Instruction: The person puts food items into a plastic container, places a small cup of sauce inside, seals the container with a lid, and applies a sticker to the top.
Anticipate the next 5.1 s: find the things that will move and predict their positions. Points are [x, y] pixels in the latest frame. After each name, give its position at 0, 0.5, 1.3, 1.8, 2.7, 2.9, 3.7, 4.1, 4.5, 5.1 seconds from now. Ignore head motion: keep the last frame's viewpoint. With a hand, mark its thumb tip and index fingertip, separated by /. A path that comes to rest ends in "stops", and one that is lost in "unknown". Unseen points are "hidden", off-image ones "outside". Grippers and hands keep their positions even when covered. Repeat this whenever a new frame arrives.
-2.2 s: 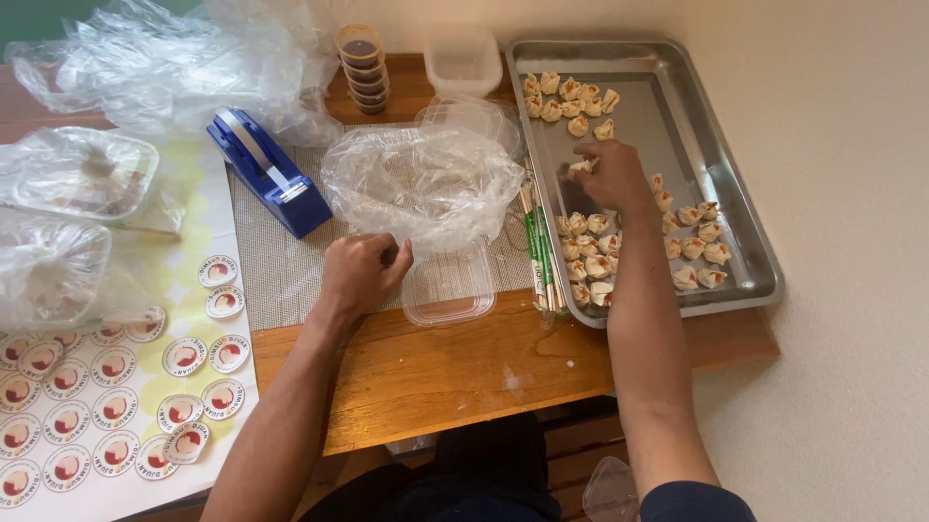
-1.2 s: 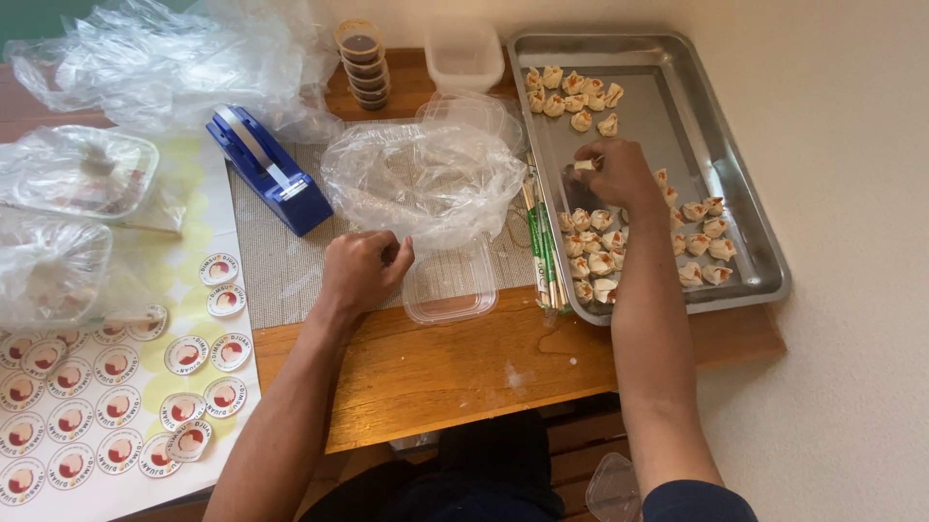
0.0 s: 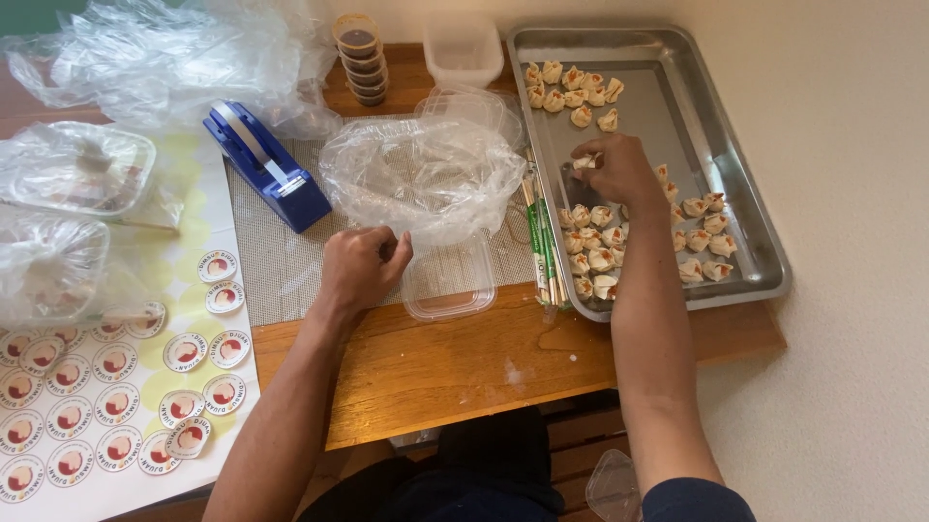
dumpling with orange topping: [585, 161] [586, 153] [428, 253] stops
dumpling with orange topping: [660, 173] [660, 173] [660, 173] [660, 173] [659, 144] [594, 161] [583, 170] stops
right hand: [576, 174]/[575, 155] [575, 160]/[576, 147] [422, 265]/[409, 255] [429, 271]/[407, 257] [654, 158]/[657, 148] [588, 159]/[588, 151] [580, 180]/[571, 162] [575, 166]/[578, 158] [573, 170]/[576, 157] [574, 179]/[580, 164]

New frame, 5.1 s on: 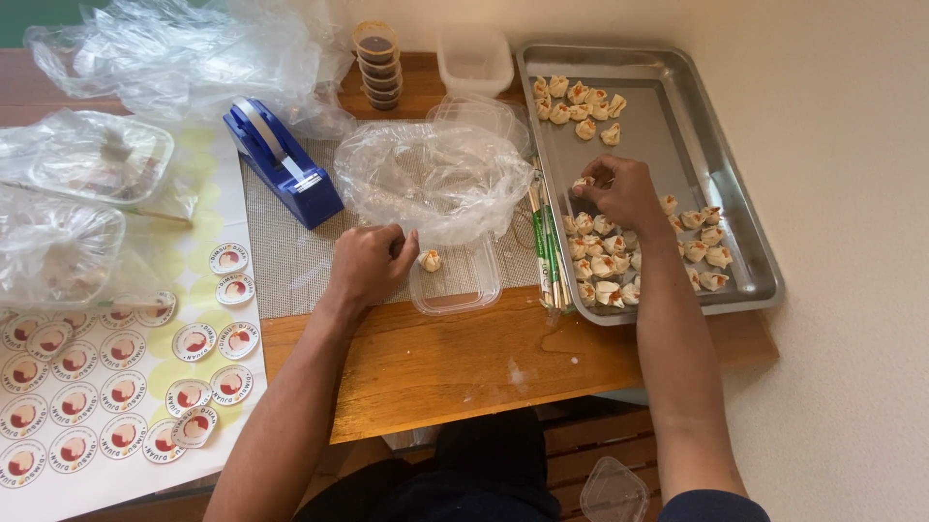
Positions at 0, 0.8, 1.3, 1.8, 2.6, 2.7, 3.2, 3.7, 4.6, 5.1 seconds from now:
dumpling with orange topping: [584, 183] [583, 186] [584, 188] [584, 192] [446, 260] stops
right hand: [578, 191]/[584, 178] [578, 200]/[578, 179] [573, 203]/[580, 180] [574, 200]/[572, 188] [457, 267]/[445, 261] [457, 266]/[447, 262] [458, 262]/[449, 259] [462, 247]/[459, 237] [390, 95]/[386, 67] [361, 54]/[373, 52]

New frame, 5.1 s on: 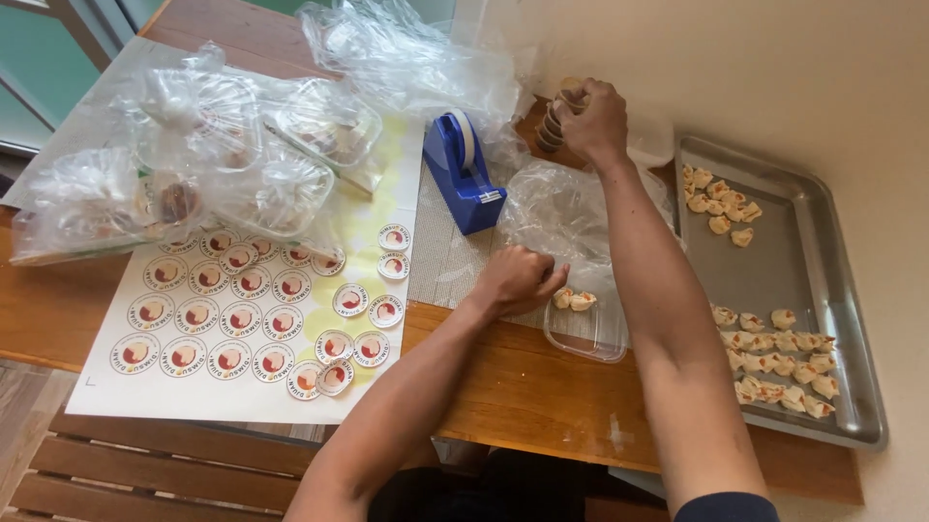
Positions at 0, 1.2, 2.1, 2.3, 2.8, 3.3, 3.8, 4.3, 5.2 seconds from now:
small cup of dark sauce: [570, 96] [581, 326] [567, 324] [560, 325] [558, 325] [559, 326] [573, 274] [570, 290] [575, 296]
left hand: [568, 267]/[537, 291] [558, 265]/[539, 290] [561, 266]/[544, 291] [561, 267]/[542, 292] [563, 269]/[543, 292] [562, 270]/[544, 292] [583, 259]/[565, 272] [598, 281]/[578, 302] [601, 292]/[594, 300]
right hand: [557, 102]/[566, 103] [588, 359]/[581, 321] [565, 334]/[557, 331] [559, 336]/[559, 337] [564, 340]/[560, 336] [578, 323]/[584, 326] [609, 268]/[608, 280] [593, 288]/[606, 252] [592, 301]/[597, 263]

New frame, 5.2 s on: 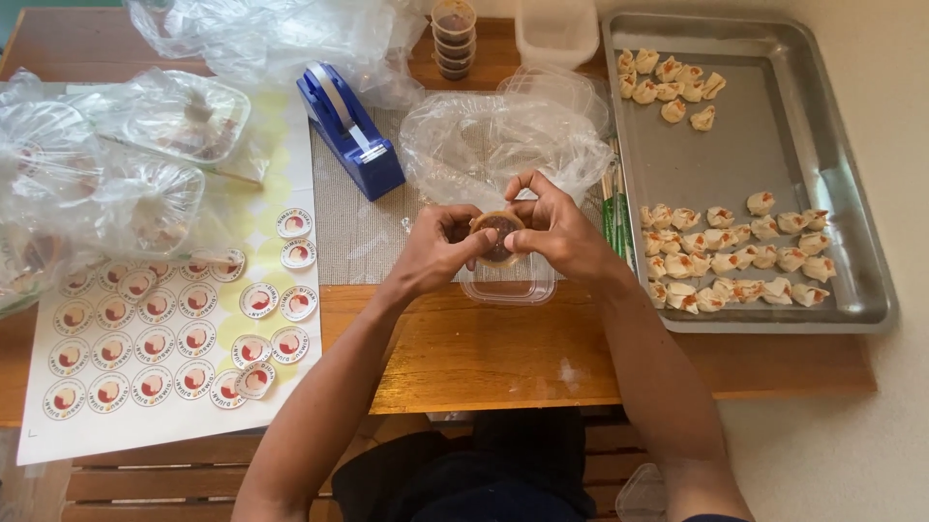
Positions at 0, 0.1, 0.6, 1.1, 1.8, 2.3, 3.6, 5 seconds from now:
small cup of dark sauce: [498, 238] [499, 240] [494, 228] [505, 274] [503, 275] [494, 265] stops
clear plastic lid: hidden hidden hidden hidden hidden [546, 102] [591, 39] [626, 37]
left hand: [500, 232]/[499, 242] [500, 236]/[498, 243] [492, 222]/[489, 233] [474, 205]/[462, 229] [481, 217]/[466, 238] [481, 213]/[460, 234] [470, 214]/[458, 235] [477, 200]/[459, 180]
right hand: [506, 242]/[503, 198] [506, 244]/[503, 200] [484, 259]/[500, 232] [505, 311]/[495, 261] [494, 289]/[493, 272] [556, 107]/[565, 64] [643, 52]/[636, 53] [659, 51]/[638, 56]

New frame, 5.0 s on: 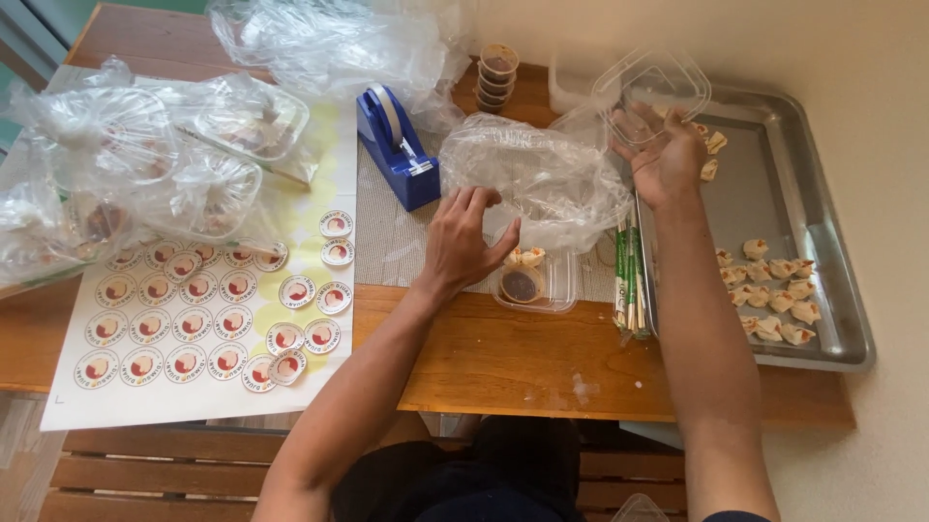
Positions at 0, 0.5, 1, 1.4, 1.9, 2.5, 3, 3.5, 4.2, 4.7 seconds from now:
clear plastic lid: [652, 96] [653, 100] [689, 92] [616, 104] [551, 170] [554, 185] stops
left hand: [516, 222]/[500, 203] [565, 171]/[593, 139] [579, 165]/[588, 150] [572, 144]/[557, 105] [511, 182]/[511, 175] [518, 190]/[520, 189] [533, 252]/[552, 228] [552, 262]/[560, 244] [552, 248]/[562, 245] [533, 236]/[537, 241]
right hand: [680, 111]/[662, 113] [669, 115]/[665, 122] [699, 109]/[704, 104] [654, 114]/[652, 113] [571, 187]/[613, 120] [538, 258]/[577, 150] [551, 253]/[601, 138] [545, 271]/[590, 145] [547, 260]/[596, 143] [546, 255]/[597, 139]

